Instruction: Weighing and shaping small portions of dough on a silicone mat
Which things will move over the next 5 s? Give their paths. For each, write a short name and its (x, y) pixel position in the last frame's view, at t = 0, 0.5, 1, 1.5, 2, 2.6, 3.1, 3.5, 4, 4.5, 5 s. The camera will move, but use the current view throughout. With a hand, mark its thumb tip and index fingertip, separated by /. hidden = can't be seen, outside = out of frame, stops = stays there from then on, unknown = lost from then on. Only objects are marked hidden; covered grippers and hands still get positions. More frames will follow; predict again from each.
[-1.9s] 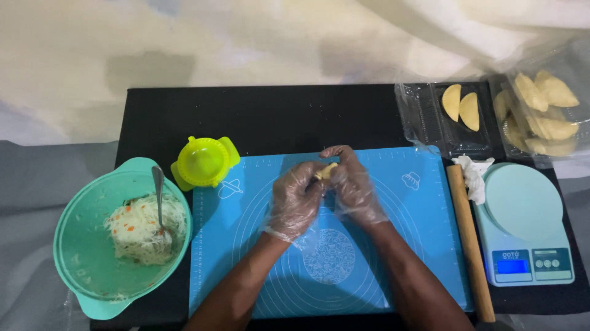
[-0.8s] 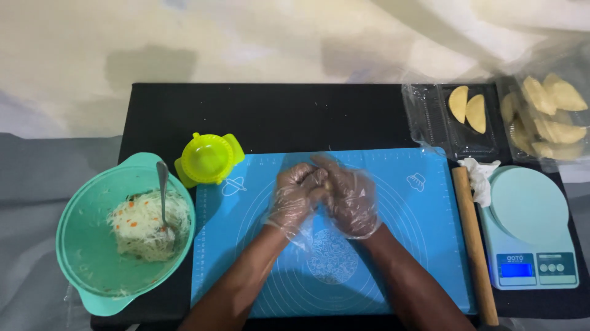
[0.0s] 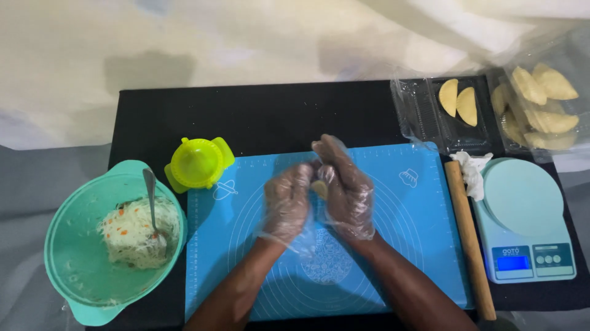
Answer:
small piece of pale dough: (319, 188) (319, 192) (320, 196) (320, 200) hidden hidden hidden hidden (317, 171) (315, 179) (320, 185)
left hand: (315, 168)/(324, 165) (320, 208)/(332, 196) (347, 196)/(354, 174) (309, 170)/(306, 142) (230, 164)/(230, 135) (230, 164)/(210, 134) (248, 161)/(258, 127) (326, 179)/(316, 161) (316, 175)/(307, 157) (319, 175)/(313, 158) (315, 175)/(315, 171)
right hand: (320, 166)/(320, 139) (333, 189)/(343, 123) (368, 153)/(380, 115) (317, 169)/(321, 146) (287, 236)/(290, 193) (257, 272)/(276, 236) (301, 262)/(294, 262) (326, 170)/(325, 195) (306, 175)/(311, 160) (312, 169)/(316, 161) (314, 175)/(323, 178)

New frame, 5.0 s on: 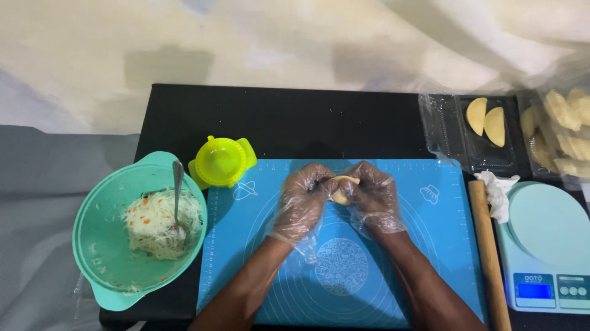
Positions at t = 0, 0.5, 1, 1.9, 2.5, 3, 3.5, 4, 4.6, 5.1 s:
small piece of pale dough: (343, 188) (344, 172) (344, 188) (343, 184) (338, 187) (337, 181) (339, 190) (337, 181) (337, 174) (339, 193)
left hand: (339, 179)/(338, 175) (341, 174)/(337, 167) (348, 181)/(347, 182) (333, 174)/(339, 179) (343, 177)/(339, 181) (330, 174)/(334, 172) (329, 175)/(336, 179) (353, 180)/(344, 173) (328, 170)/(332, 173) (335, 177)/(338, 179)
right hand: (339, 178)/(347, 182) (349, 178)/(341, 167) (354, 170)/(354, 184) (342, 174)/(339, 191) (340, 176)/(341, 187) (323, 192)/(331, 185) (344, 173)/(345, 190) (335, 179)/(339, 180) (329, 179)/(339, 174) (352, 172)/(346, 182)

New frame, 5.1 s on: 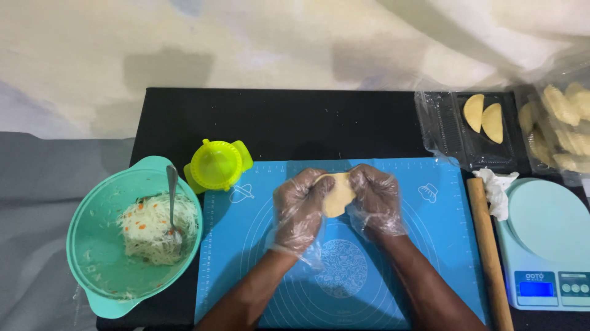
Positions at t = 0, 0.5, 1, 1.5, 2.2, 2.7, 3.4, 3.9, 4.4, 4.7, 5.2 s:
small piece of pale dough: (336, 193) (337, 181) (337, 185) (338, 194) (335, 189) (330, 181) (344, 177) (347, 189) (354, 189) (342, 179) (338, 185)
left hand: (332, 177)/(335, 180) (344, 178)/(337, 175) (326, 173)/(327, 174) (341, 180)/(338, 183) (342, 178)/(337, 182) (315, 162)/(324, 171) (356, 185)/(337, 167) (344, 183)/(339, 190) (348, 189)/(346, 190) (351, 182)/(336, 167) (330, 177)/(331, 179)
right hand: (350, 173)/(344, 182) (335, 179)/(343, 185) (339, 175)/(338, 181) (339, 178)/(339, 196) (337, 178)/(342, 184) (331, 193)/(347, 151) (340, 184)/(338, 174) (355, 170)/(344, 183) (361, 172)/(357, 179) (340, 175)/(344, 172) (340, 178)/(339, 174)

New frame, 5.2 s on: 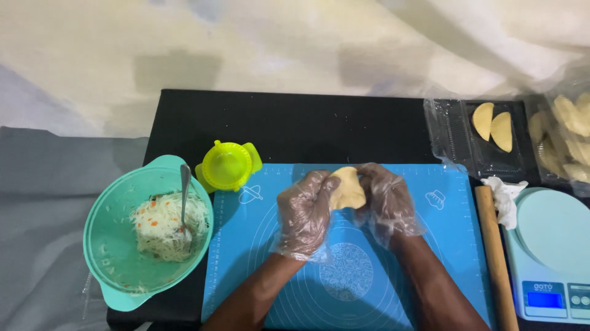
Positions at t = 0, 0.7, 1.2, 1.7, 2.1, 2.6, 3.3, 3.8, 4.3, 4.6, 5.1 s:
small piece of pale dough: (347, 188) (347, 187) (350, 189) (342, 185) (346, 184) (349, 180) (340, 178) (350, 190) (344, 182) (345, 186) (352, 182)
left hand: (338, 180)/(340, 182) (339, 179)/(338, 181) (340, 180)/(345, 182) (339, 175)/(338, 166) (349, 185)/(351, 179) (345, 186)/(345, 181) (341, 179)/(343, 171) (358, 186)/(356, 194) (345, 179)/(343, 178) (340, 179)/(344, 187) (353, 185)/(353, 189)
right hand: (348, 182)/(348, 178) (369, 176)/(359, 167) (353, 173)/(358, 177) (360, 185)/(349, 171) (351, 178)/(352, 184) (350, 175)/(357, 175) (332, 193)/(344, 165) (349, 179)/(349, 182) (334, 191)/(343, 186) (337, 186)/(341, 197) (344, 179)/(346, 188)

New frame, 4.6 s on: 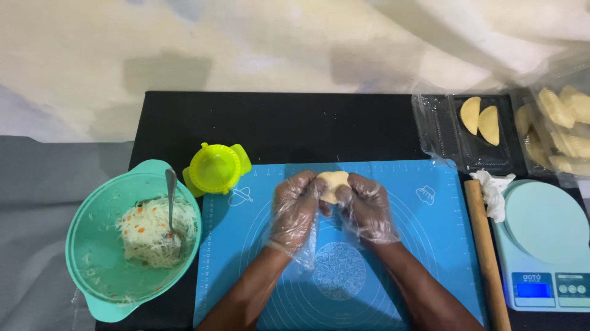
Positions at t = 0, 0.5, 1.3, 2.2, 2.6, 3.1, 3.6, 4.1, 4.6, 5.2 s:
small piece of pale dough: (333, 185) (340, 181) (346, 192) (340, 192) (331, 182) (347, 189) (343, 187) (334, 178) (343, 191) (332, 189)
left hand: (328, 178)/(332, 187) (341, 184)/(341, 188) (351, 206)/(346, 207) (343, 188)/(337, 184) (327, 182)/(328, 184) (347, 186)/(345, 180) (348, 194)/(346, 184) (347, 183)/(333, 174) (350, 196)/(340, 195) (341, 182)/(333, 180)
right hand: (325, 185)/(330, 196) (332, 178)/(334, 188) (345, 170)/(347, 184) (348, 174)/(346, 192) (322, 185)/(329, 183) (349, 172)/(348, 180) (346, 174)/(343, 183) (326, 182)/(336, 176) (344, 173)/(344, 185) (336, 178)/(339, 187)

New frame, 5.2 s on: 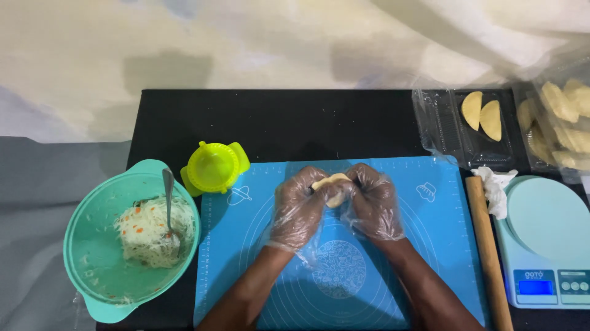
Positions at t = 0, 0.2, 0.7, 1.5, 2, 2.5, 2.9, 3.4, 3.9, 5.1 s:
small piece of pale dough: (333, 188) (340, 190) (333, 182) (331, 177) (332, 184) (345, 189) (338, 178) (336, 177) (340, 188) (338, 182)
left hand: (342, 181)/(334, 178) (341, 183)/(337, 181) (339, 176)/(336, 176) (341, 175)/(330, 163) (325, 173)/(322, 169) (346, 188)/(340, 175) (342, 182)/(337, 178) (334, 179)/(330, 177) (344, 186)/(339, 184) (341, 178)/(332, 172)
right hand: (337, 177)/(340, 185) (349, 167)/(345, 188) (332, 181)/(332, 180) (333, 178)/(333, 175) (343, 173)/(334, 175) (353, 167)/(346, 177) (337, 175)/(341, 179) (342, 178)/(337, 178) (342, 176)/(342, 187) (334, 180)/(338, 180)

